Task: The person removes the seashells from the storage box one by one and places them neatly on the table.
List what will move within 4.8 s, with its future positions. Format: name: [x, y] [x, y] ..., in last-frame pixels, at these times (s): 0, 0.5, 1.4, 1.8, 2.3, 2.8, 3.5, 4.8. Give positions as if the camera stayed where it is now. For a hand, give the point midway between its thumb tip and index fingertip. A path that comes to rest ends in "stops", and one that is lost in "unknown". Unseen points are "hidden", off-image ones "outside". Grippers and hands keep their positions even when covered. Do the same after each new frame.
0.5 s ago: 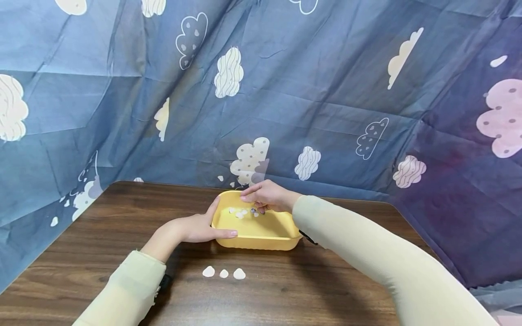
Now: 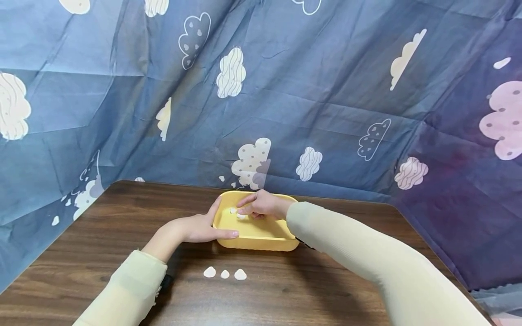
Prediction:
large white seashell: [241, 216] [240, 216] [241, 218] [242, 219] [243, 219] [241, 220] [246, 211] [258, 256]
right hand: [245, 210] [246, 216] [248, 220] [250, 220] [251, 220] [249, 222] [252, 215] [265, 262]

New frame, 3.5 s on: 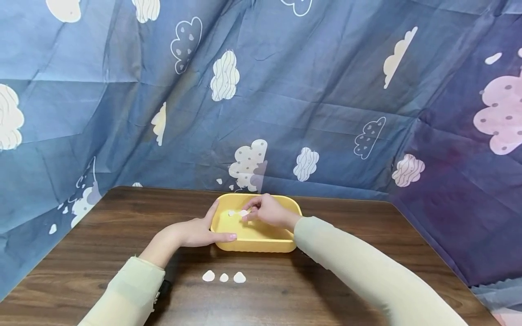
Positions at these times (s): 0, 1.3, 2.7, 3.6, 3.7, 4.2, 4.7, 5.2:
large white seashell: [244, 213] [256, 258] [253, 274] stops
right hand: [250, 217] [262, 264] [262, 276] [257, 244] [259, 233] [267, 203] [266, 211] [265, 217]

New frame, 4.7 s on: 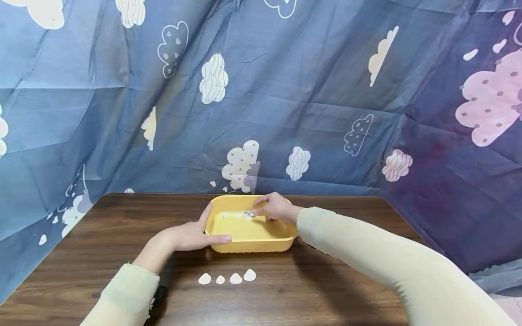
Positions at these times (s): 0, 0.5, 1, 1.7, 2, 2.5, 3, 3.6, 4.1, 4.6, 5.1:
small white seashell: [252, 215] [252, 215] [251, 214] [252, 217] [253, 217] [251, 200] [260, 218] [263, 244] [261, 264] [262, 273] [263, 274]
right hand: [260, 211] [260, 217] [259, 217] [265, 220] [262, 218] [260, 202] [272, 219] [275, 247] [271, 266] [271, 276] [272, 279]

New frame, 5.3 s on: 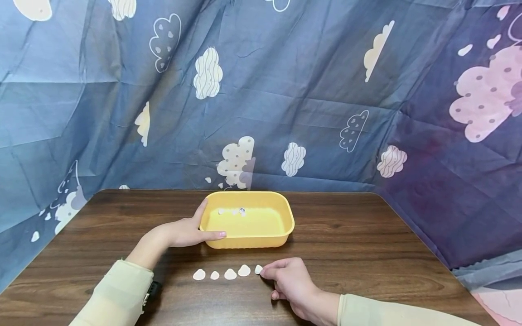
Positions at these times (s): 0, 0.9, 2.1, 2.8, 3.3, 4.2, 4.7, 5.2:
right hand: [267, 275] [261, 267] [247, 207] [246, 207] [248, 211] [248, 212] [249, 207] [249, 204]

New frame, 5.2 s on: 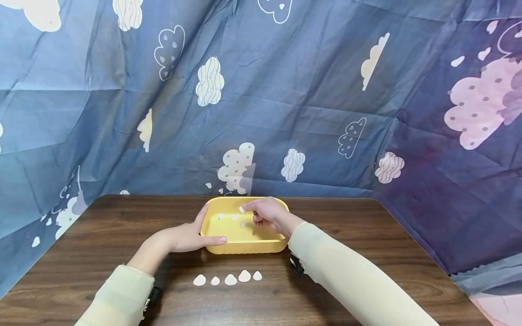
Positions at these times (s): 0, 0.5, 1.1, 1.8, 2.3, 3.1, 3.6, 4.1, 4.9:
small white seashell with purple inside: [241, 209] [242, 202] [245, 218] [261, 244] [266, 258] [269, 267] [267, 270] [268, 273] [269, 276]
right hand: [250, 209] [252, 202] [256, 218] [268, 243] [274, 256] [275, 265] [276, 268] [279, 272] [277, 277]

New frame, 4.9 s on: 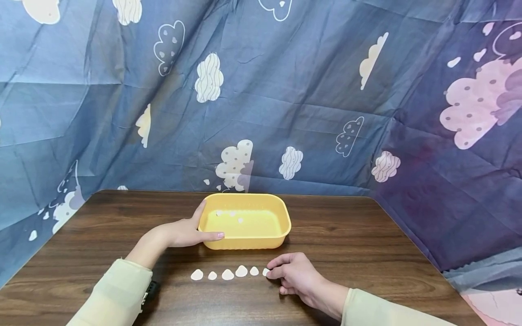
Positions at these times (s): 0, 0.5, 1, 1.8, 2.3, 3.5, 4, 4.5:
tiny white seashell: [219, 213] [219, 213] [219, 213] [219, 213] [219, 213] [213, 219] [211, 220] [210, 212]
right hand: [274, 273] [273, 273] [256, 263] [225, 204] [222, 205] [219, 223] [220, 224] [217, 215]

